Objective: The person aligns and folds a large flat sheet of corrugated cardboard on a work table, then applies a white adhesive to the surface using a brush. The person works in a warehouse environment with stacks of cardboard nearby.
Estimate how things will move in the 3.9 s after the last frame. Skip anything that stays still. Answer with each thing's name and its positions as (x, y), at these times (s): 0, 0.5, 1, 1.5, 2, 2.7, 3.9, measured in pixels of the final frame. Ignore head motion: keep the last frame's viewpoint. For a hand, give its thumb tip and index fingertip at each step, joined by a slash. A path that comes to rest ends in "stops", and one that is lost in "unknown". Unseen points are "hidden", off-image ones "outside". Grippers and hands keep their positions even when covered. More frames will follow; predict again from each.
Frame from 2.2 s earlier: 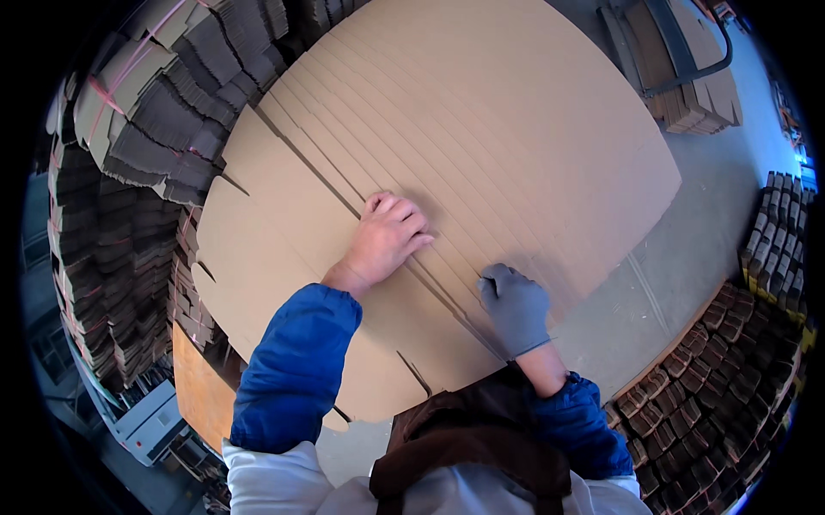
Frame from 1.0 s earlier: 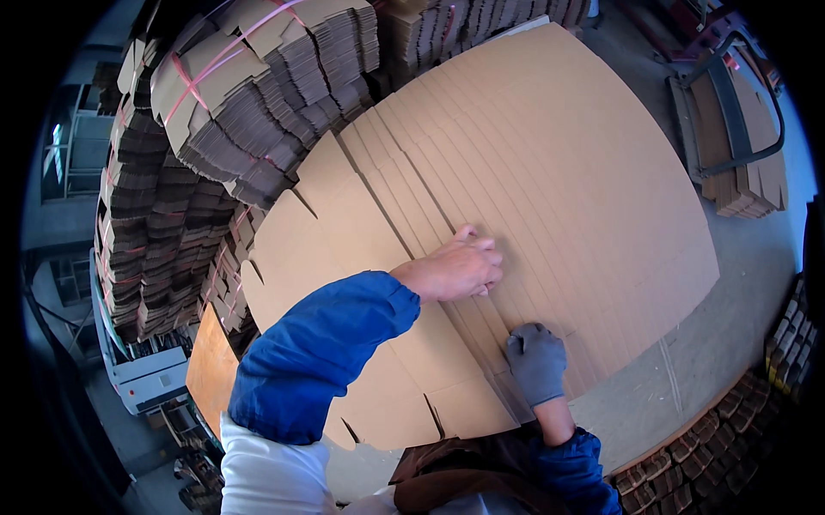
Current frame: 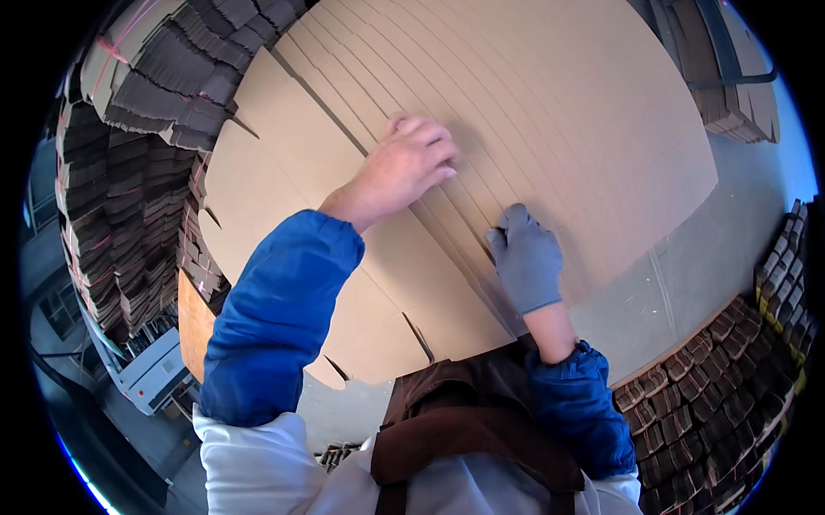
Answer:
fanned stack of large cardboard sheets: (445, 148) (425, 143) (416, 141) (413, 136) (417, 132) stops
left hand: (447, 180)/(447, 166) (436, 206)/(429, 174) (434, 206)/(422, 179) (436, 208)/(415, 183) (445, 198)/(430, 174) (439, 206)/(398, 141) (434, 208)/(387, 140)
right hand: (490, 234)/(508, 226) (495, 235)/(512, 222) (479, 241)/(494, 235) stops

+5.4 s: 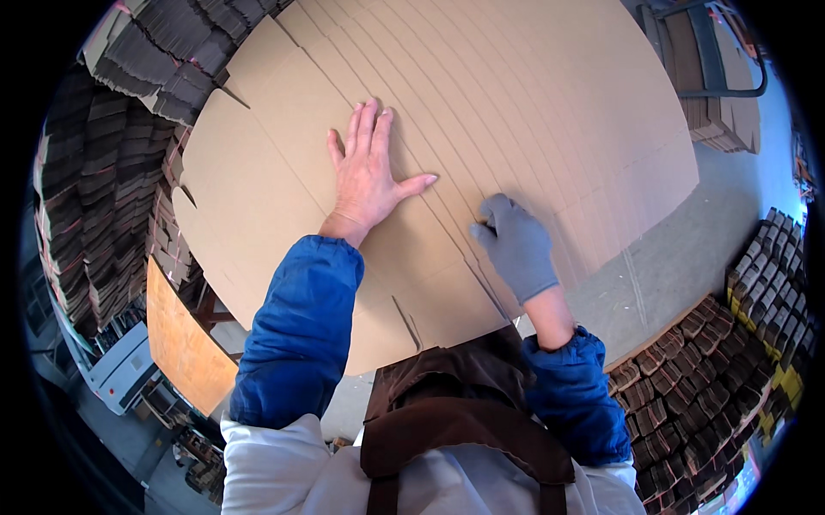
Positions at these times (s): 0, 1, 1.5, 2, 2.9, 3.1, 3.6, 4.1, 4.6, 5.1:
fanned stack of large cardboard sheets: (432, 135) (421, 131) (427, 133) (414, 132) (429, 135) (430, 133) (430, 135) (421, 133) stops
right hand: (475, 231)/(488, 215) (491, 335)/(484, 276) (496, 290)/(484, 269) (486, 278)/(471, 250) (506, 323)/(499, 285) (506, 324)/(497, 287) (505, 322)/(496, 287) (492, 312)/(485, 273) (468, 265)/(452, 236) (467, 262)/(453, 238)

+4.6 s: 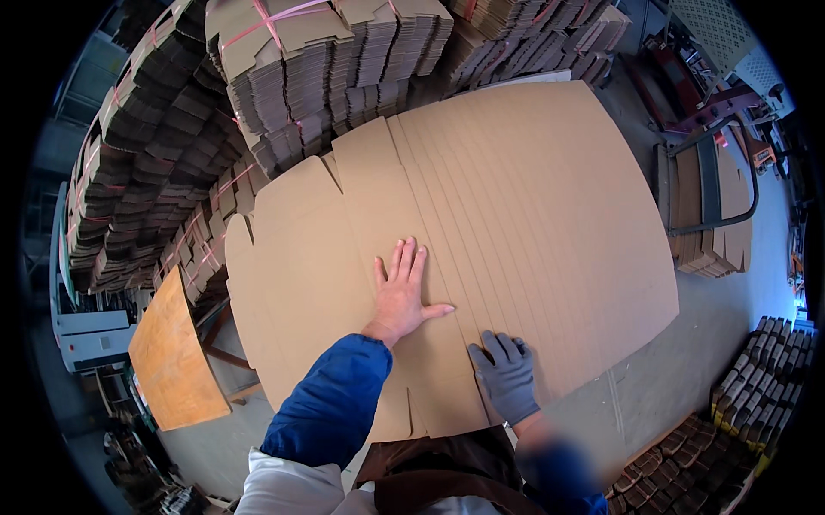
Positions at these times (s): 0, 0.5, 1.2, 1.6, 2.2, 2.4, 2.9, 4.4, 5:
left hand: (449, 311)/(419, 248) (449, 313)/(420, 249) (451, 310)/(422, 247) (455, 310)/(424, 247) (460, 303)/(430, 244) (463, 302)/(433, 244) (448, 293)/(418, 232) (430, 319)/(407, 257) (429, 313)/(407, 252)
right hand: (481, 373)/(474, 348) (481, 370)/(474, 350) (483, 367)/(475, 348) (484, 368)/(476, 348) (481, 364)/(476, 335) (484, 359)/(478, 332) (520, 400)/(527, 373) (615, 299)/(614, 265) (614, 301)/(614, 262)

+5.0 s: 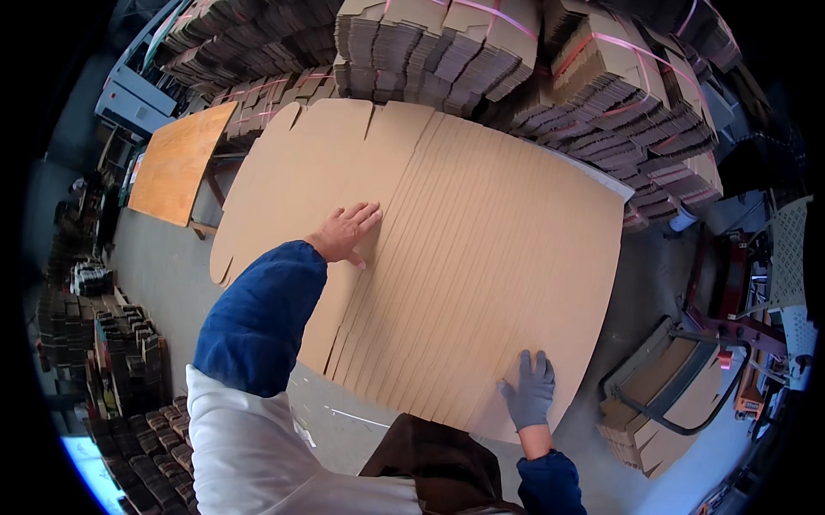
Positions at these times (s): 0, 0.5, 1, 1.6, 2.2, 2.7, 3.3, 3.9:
left hand: (358, 266)/(376, 213) (416, 245)/(418, 221) (413, 492)/(412, 486) (516, 388)/(515, 386) (518, 331)/(512, 334) (522, 330)/(519, 329) (526, 335)/(523, 328) (526, 341)/(524, 336)
right hand: (502, 384)/(527, 354) (533, 415)/(554, 395) outside (547, 399)/(549, 393) (538, 347)/(541, 340) stops

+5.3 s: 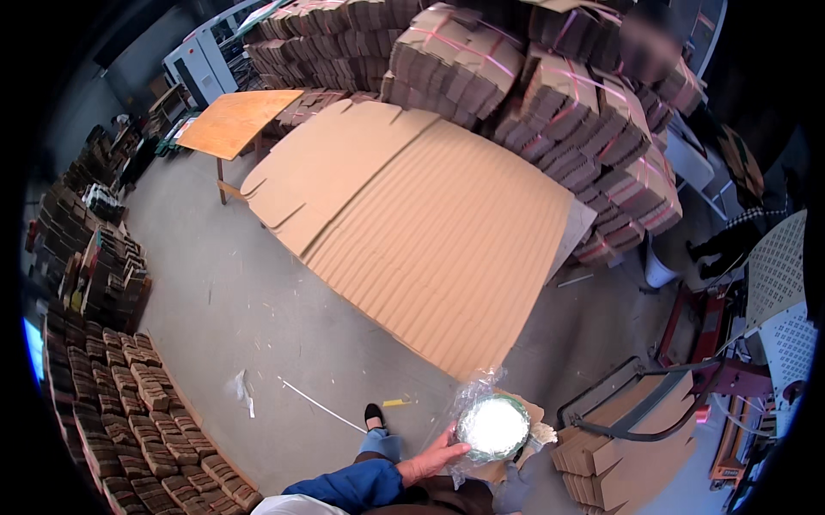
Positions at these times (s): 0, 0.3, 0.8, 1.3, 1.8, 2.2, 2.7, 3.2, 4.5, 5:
green plastic-lined glue bowl: (492, 427) (398, 328) (329, 172) (367, 144) (369, 156) (366, 149) stops
wooden-handled glue brush: (532, 445) (457, 357) (377, 203) (390, 174) (390, 186) (398, 173) (354, 141) (373, 126) (401, 149) (379, 135)
small cardboard scrap: (505, 451) (393, 374) (332, 201) (356, 166) (364, 173) stops
left hand: (470, 443)/(469, 420) (383, 350)/(391, 330) (315, 202)/(329, 200) (351, 160)/(364, 166) (352, 170)/(361, 179) (340, 157)/(343, 161) (362, 162)/(366, 164) (380, 192)/(389, 196) (358, 189)/(363, 184) (354, 188)/(359, 185)
right hand: (510, 464)/(528, 451) (437, 381)/(452, 367) (364, 230)/(372, 225) (377, 192)/(390, 195) (379, 209)/(393, 209) (396, 198)/(399, 201) (362, 174)/(378, 168) (383, 133)/(389, 135) (420, 142)/(417, 147) (390, 129)/(394, 137)

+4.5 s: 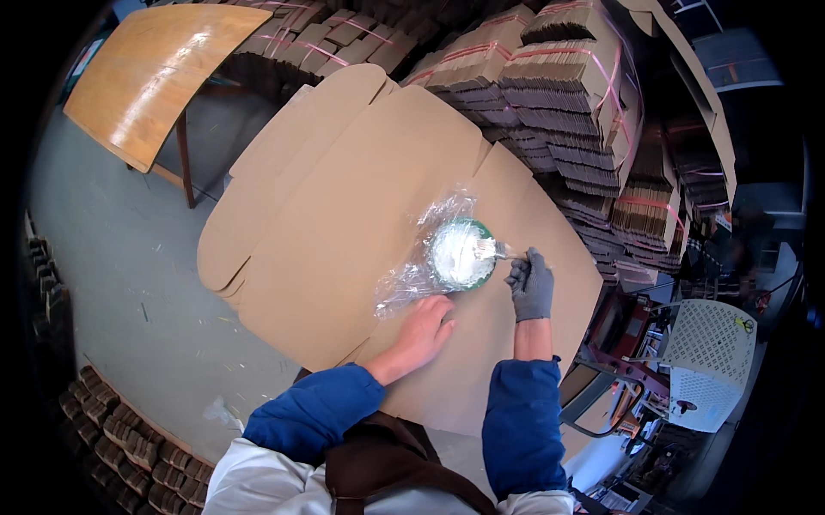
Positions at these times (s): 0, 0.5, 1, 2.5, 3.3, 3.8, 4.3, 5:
wooden-handled glue brush: (500, 251) (500, 255) (488, 254) (599, 331) (588, 321) (569, 349) (572, 367) (524, 393)
left hand: (451, 325)/(450, 309) (447, 324)/(447, 312) (449, 321)/(448, 305) (501, 358)/(515, 341) (482, 357)/(494, 329) (477, 354)/(490, 326) (481, 351)/(496, 323) (482, 346)/(497, 320)
right hand: (528, 249)/(521, 254) (516, 248)/(513, 256) (483, 246)/(489, 248) (610, 334)/(603, 332) (595, 319)/(591, 321) (577, 349)/(575, 349) (576, 365)/(574, 366) (522, 406)/(530, 393)

